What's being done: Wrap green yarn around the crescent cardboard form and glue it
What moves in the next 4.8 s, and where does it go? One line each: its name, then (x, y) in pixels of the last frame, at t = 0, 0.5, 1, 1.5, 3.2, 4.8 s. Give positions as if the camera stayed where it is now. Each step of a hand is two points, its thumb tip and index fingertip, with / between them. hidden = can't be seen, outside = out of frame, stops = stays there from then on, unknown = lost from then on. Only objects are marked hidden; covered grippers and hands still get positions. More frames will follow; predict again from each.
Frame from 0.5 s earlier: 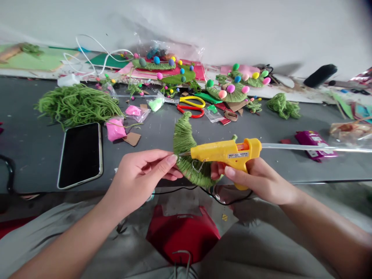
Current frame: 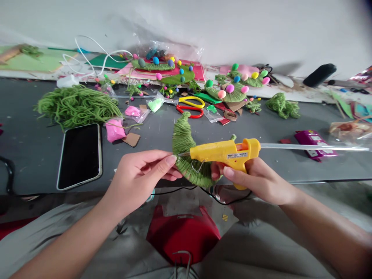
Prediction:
green yarn-wrapped crescent: (191, 168) (192, 168) (191, 169) (191, 169) (193, 164) (203, 160)
yellow hot glue gun: (230, 154) (230, 154) (230, 153) (230, 154) hidden (290, 134)
left hand: (178, 158)/(180, 163) (177, 160)/(180, 161) (178, 161)/(180, 162) (178, 160)/(179, 163) (156, 151)/(160, 149) (170, 164)/(170, 158)

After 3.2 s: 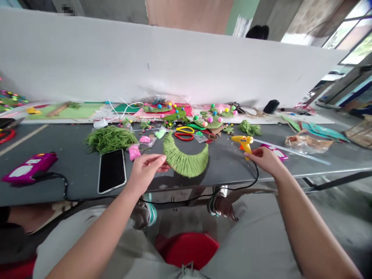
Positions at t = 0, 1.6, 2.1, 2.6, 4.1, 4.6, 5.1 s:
green yarn-wrapped crescent: (187, 164) (193, 164) stops
left hand: (167, 157)/(168, 158) (174, 166)/(173, 165) stops

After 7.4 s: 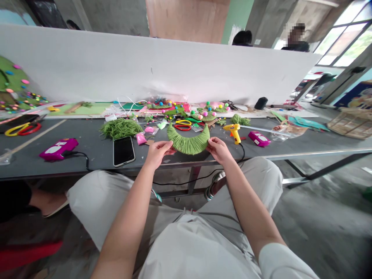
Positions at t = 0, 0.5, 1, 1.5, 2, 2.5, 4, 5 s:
green yarn-wrapped crescent: (189, 145) (189, 146) (189, 146) (189, 146) (189, 146) (189, 146) (189, 133) (187, 135)
left hand: (172, 143)/(173, 145) (173, 143)/(173, 146) (173, 143)/(172, 146) (173, 143)/(172, 147) (173, 143)/(172, 146) (173, 143)/(172, 147) (175, 131)/(174, 136) (174, 132)/(174, 133)

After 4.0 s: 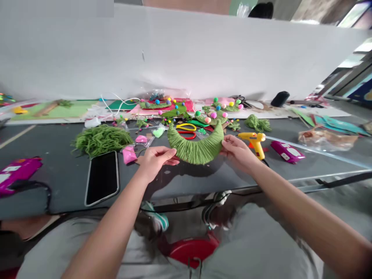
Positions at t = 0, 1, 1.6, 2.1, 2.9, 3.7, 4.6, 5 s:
green yarn-wrapped crescent: (197, 152) (193, 151) (192, 154) (192, 155) (192, 154) (191, 154) (187, 150) (175, 155)
left hand: (176, 151)/(175, 155) (174, 148)/(175, 151) (174, 150)/(172, 154) (176, 149)/(174, 154) (173, 148)/(175, 156) (176, 148)/(175, 156) (174, 146)/(175, 149) (176, 149)/(175, 144)
right hand: (222, 142)/(224, 144) (216, 143)/(216, 144) (217, 144)/(217, 145) (217, 144)/(218, 146) (214, 145)/(211, 143) (211, 152)/(210, 149) (205, 161)/(207, 163) (219, 155)/(201, 150)

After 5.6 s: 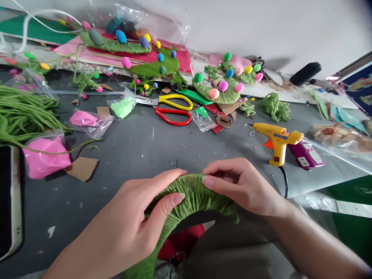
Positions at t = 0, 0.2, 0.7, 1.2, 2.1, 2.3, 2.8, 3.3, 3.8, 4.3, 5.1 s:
green yarn-wrapped crescent: (181, 200) (183, 200) (186, 198) (187, 202) (186, 204) stops
left hand: (175, 201)/(183, 176) (176, 199)/(185, 178) (183, 196)/(185, 187) (186, 195)/(185, 195) (182, 190)/(180, 197) (182, 191)/(176, 201) (184, 192)/(177, 203) (184, 192)/(174, 208) (186, 193)/(179, 208) (185, 188)/(182, 200) (185, 195)/(188, 192)
right hand: (202, 189)/(203, 186) (202, 191)/(203, 189) (205, 183)/(205, 183) (197, 184)/(198, 190) (198, 184)/(198, 189) (195, 181)/(195, 190) (197, 186)/(198, 188) (193, 185)/(194, 190) (192, 190)/(199, 193) (198, 182)/(193, 188) (197, 189)/(197, 189)

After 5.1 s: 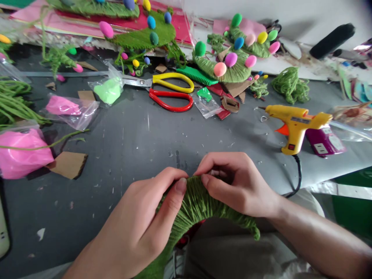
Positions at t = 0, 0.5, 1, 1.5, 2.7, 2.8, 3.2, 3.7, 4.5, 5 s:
green yarn-wrapped crescent: (189, 205) (188, 187) (190, 193) (190, 192) (192, 195) (192, 195) (192, 195) (193, 196) (193, 191) (193, 189)
left hand: (186, 192)/(190, 188) (181, 176)/(183, 167) (181, 182)/(188, 172) (178, 182)/(183, 173) (182, 185)/(186, 177) (183, 186)/(187, 178) (182, 185)/(186, 177) (182, 185)/(187, 177) (182, 183)/(184, 175) (180, 180)/(181, 173)
right hand: (201, 184)/(201, 185) (215, 169)/(212, 170) (208, 178)/(209, 181) (210, 171)/(208, 172) (213, 165)/(209, 170) (212, 168)/(212, 177) (207, 178)/(212, 176) (203, 178)/(207, 177) (214, 167)/(215, 174) (222, 165)/(226, 172)

